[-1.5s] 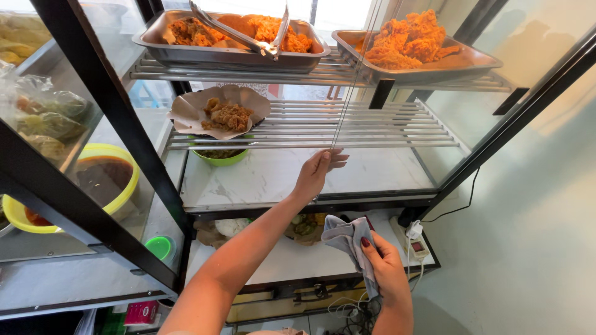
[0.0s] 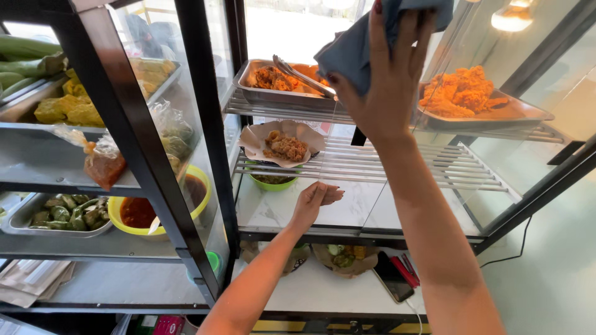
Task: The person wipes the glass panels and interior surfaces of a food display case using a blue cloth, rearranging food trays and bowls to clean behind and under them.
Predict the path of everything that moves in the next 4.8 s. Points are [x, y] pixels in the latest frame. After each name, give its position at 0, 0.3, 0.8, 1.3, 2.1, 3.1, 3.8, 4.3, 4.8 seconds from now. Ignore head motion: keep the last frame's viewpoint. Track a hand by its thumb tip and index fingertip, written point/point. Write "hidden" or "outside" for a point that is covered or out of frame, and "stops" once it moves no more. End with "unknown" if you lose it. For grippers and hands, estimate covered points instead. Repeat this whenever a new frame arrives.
blue cloth: [372, 45] [374, 60] [333, 185] [380, 163] [402, 94] [398, 127] [348, 218] [323, 216] [285, 189]
left hand: [323, 183]/[336, 188] [304, 180]/[336, 189] [301, 191]/[317, 184] [323, 183]/[342, 192] [321, 185]/[338, 192] [319, 185]/[338, 193] [316, 190]/[330, 189] [308, 229]/[311, 197] [271, 191]/[275, 182]
right hand: [337, 68]/[376, 18] [334, 87]/[346, 57] [317, 194]/[315, 184] [369, 185]/[376, 166] [370, 102]/[390, 73] [373, 131]/[391, 112] [346, 222]/[353, 212] [328, 224]/[327, 208] [321, 178]/[356, 161]

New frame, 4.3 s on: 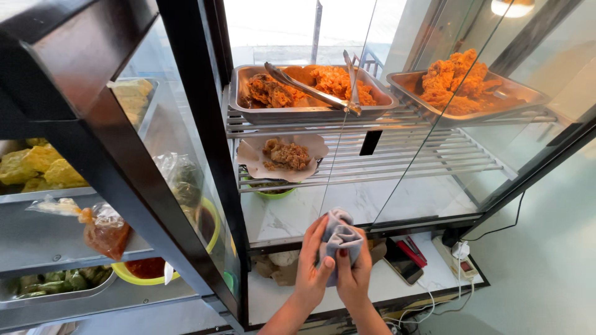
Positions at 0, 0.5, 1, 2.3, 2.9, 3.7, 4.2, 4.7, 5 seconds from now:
blue cloth: [339, 240] [292, 213] [291, 171] [351, 148] [343, 177] [342, 157] [341, 159] [339, 175] [331, 192]
left hand: [329, 260]/[323, 221] [279, 219]/[279, 206] [278, 174]/[270, 155] [337, 126]/[351, 129] [332, 161]/[345, 157] [333, 139]/[341, 126] [339, 144]/[343, 139] [336, 165]/[341, 160] [329, 189]/[333, 184]
right hand: [345, 248]/[340, 229] [329, 197]/[366, 178] [329, 193]/[346, 173] [335, 197]/[350, 183] [327, 195]/[350, 193] [337, 194]/[349, 188] [326, 191]/[348, 186] [325, 198]/[353, 188] [330, 211]/[355, 192]

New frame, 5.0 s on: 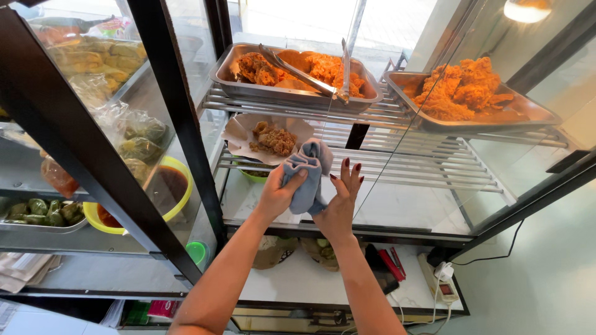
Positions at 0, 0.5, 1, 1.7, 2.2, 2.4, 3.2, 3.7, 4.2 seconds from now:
blue cloth: [307, 174] [307, 163] [319, 151] [326, 153] [321, 180] [300, 209] [339, 212] [307, 217] [316, 224]
sliding glass door with black handle: [415, 145] [415, 145] [415, 145] [415, 145] [415, 145] [415, 145] [389, 167] [308, 142] [340, 141]
left hand: [305, 171]/[311, 167] [298, 151]/[304, 147] [318, 130]/[326, 126] [318, 139]/[328, 139] [320, 179]/[322, 173] [301, 212]/[300, 198] [298, 212]/[297, 198] [303, 200]/[300, 191] [272, 196]/[279, 192]
right hand: [308, 194]/[332, 178] [335, 199]/[348, 187] [345, 200]/[358, 186] [341, 204]/[356, 183] [342, 204]/[357, 183] [347, 206]/[359, 185] [357, 205]/[370, 188] [310, 197]/[309, 170] [329, 215]/[322, 184]

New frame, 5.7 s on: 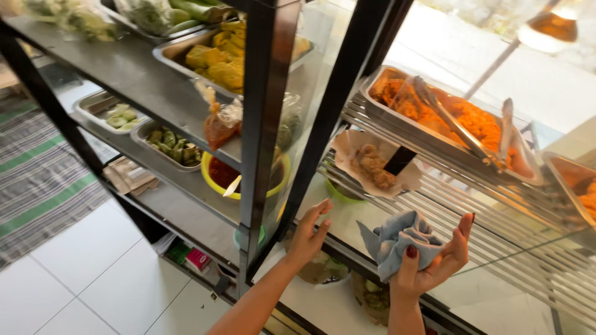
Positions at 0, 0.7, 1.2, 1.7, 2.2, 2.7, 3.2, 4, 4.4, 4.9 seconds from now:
blue cloth: [400, 242] [370, 221] [360, 218] [348, 211] [348, 210] [349, 205] [571, 201] [489, 172] [487, 172] [492, 146]
sliding glass door with black handle: [461, 200] [464, 203] [454, 196] [438, 188] [437, 186] [433, 180] [448, 180] stops
left hand: [330, 220]/[329, 199] [327, 220]/[329, 203] [309, 221]/[312, 206] [306, 221]/[311, 209] [304, 222]/[307, 204] [319, 205]/[309, 177] [369, 205]/[367, 178] [363, 197]/[368, 176] stops
right hand: [414, 243]/[456, 228] [372, 215]/[407, 186] [364, 212]/[395, 182] [351, 205]/[378, 172] [349, 200]/[374, 167] [346, 195]/[369, 160] [553, 220]/outside [473, 170]/[474, 156] [438, 173]/[441, 143] [466, 142]/[485, 110]

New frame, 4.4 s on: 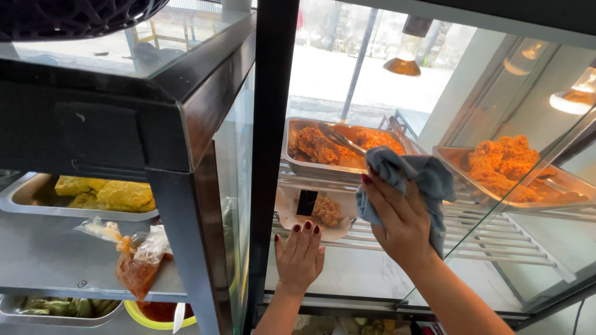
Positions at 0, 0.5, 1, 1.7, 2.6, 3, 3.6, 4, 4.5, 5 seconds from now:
blue cloth: [410, 191] [406, 174] [349, 121] [518, 125] [446, 304] [522, 310] outside outside [494, 260] [589, 247]
left hand: [320, 245]/[317, 225] [318, 246]/[315, 226] [320, 244]/[316, 223] [313, 245]/[305, 225] [328, 246]/[311, 225] [477, 254]/[485, 238] [508, 240]/[526, 221] [482, 238]/[481, 216] [454, 236]/[464, 219] [449, 241]/[456, 227]
right hand: [374, 203]/[366, 181] [385, 175]/[388, 150] [325, 145]/[300, 108] [488, 149]/[518, 119] [449, 311]/[477, 296] [520, 313]/[544, 298] outside outside [477, 262]/[479, 255] [553, 242]/[592, 235]

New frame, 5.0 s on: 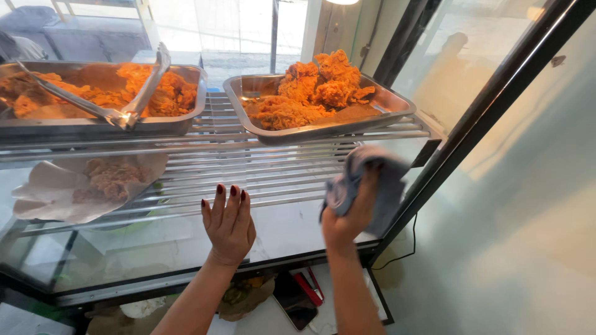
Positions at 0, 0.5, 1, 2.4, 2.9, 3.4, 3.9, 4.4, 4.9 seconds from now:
blue cloth: [368, 188] [371, 170] [278, 254] [312, 204] [378, 233] [374, 259] [398, 226] [342, 184] [327, 191]
sliding glass door with black handle: [335, 156] [335, 156] [335, 156] [335, 156] [335, 156] [310, 166] [267, 162] [262, 164] [261, 164]
left hand: [242, 207]/[246, 189] [243, 223]/[242, 205] [228, 232]/[226, 210] [266, 210]/[263, 190] [267, 212]/[266, 193] [248, 216]/[244, 194] [204, 218]/[199, 195] [297, 222]/[312, 204] [298, 219]/[311, 202]
right hand: [341, 188]/[368, 174] [351, 178]/[377, 160] [260, 260]/[267, 242] [289, 202]/[311, 191] [369, 234]/[391, 221] [379, 248]/[392, 239] [406, 222]/[423, 216] [351, 159]/[342, 153] [343, 171]/[333, 171]

